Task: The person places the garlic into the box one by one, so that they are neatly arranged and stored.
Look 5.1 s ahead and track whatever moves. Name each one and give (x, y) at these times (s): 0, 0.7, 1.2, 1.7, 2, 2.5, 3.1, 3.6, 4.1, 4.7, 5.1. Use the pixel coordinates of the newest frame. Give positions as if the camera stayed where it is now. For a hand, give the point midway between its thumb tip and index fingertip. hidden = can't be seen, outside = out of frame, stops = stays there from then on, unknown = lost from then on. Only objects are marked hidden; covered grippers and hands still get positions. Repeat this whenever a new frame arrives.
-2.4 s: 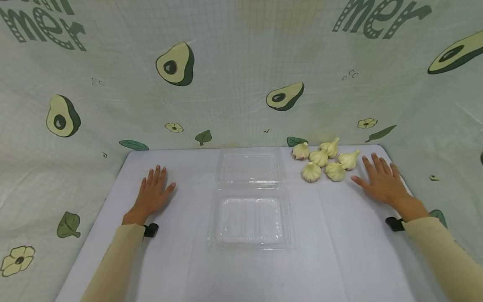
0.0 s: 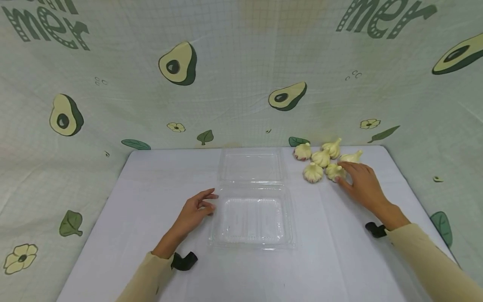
white garlic bulb: (334, 172) (335, 176) (342, 174) (315, 176) (291, 182) (257, 192) (232, 205) stops
right hand: (343, 173) (345, 173) (351, 173) (323, 177) (297, 184) (259, 196) (232, 207) (227, 209) (227, 206) (232, 205) (247, 196)

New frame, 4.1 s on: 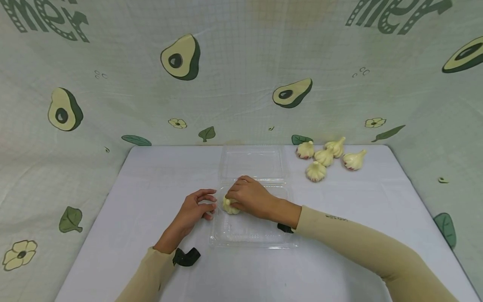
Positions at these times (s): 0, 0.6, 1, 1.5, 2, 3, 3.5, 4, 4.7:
right hand: (229, 205) (234, 203) (250, 195) (297, 180) (337, 175) (372, 161) (369, 158) (363, 156) (359, 161)

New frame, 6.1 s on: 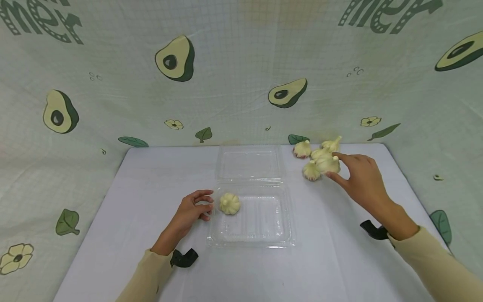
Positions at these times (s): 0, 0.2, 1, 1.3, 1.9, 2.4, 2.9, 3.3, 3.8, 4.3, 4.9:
white garlic bulb: (328, 164) (311, 172) (268, 190) (259, 197) (251, 204) stops
right hand: (335, 166) (318, 173) (270, 194) (260, 200) (251, 207) (250, 209) (251, 208) (254, 207) (260, 201) (295, 176) (320, 170)

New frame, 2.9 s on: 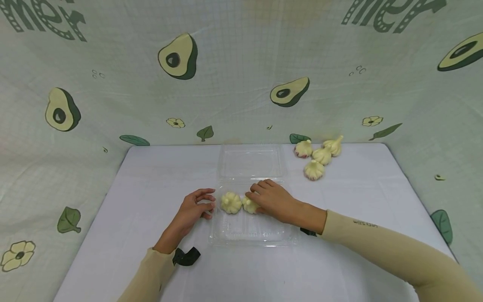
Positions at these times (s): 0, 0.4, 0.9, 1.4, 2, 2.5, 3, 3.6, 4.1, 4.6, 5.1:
white garlic bulb: (314, 169) (314, 169) (314, 169) (314, 169) (314, 169) (314, 169) (312, 170) (310, 173) (311, 174) (304, 173) (284, 187)
right hand: (253, 207) (256, 206) (261, 200) (296, 175) (322, 170) (321, 169) (318, 172) (315, 174) (317, 175) (309, 177) (287, 192)

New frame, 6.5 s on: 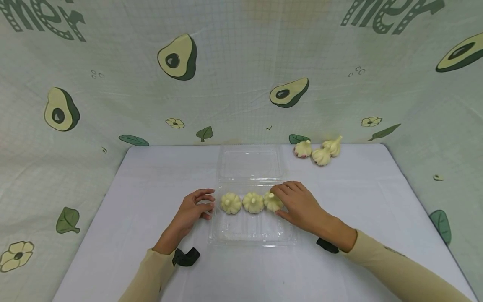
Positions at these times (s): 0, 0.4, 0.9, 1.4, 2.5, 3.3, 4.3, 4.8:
right hand: (275, 205) (275, 207) (275, 207) (275, 209) (306, 180) (338, 160) (329, 158) (328, 155)

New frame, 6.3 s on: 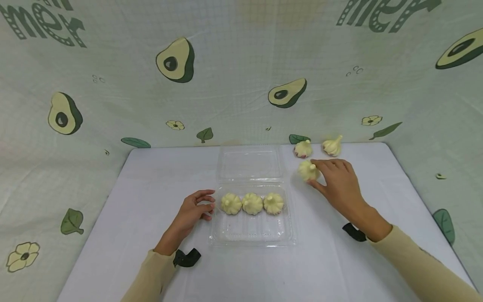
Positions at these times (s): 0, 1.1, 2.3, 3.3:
white garlic bulb: (309, 170) (252, 209) (230, 229) (228, 231)
right hand: (314, 174) (254, 214) (233, 233) (232, 230)

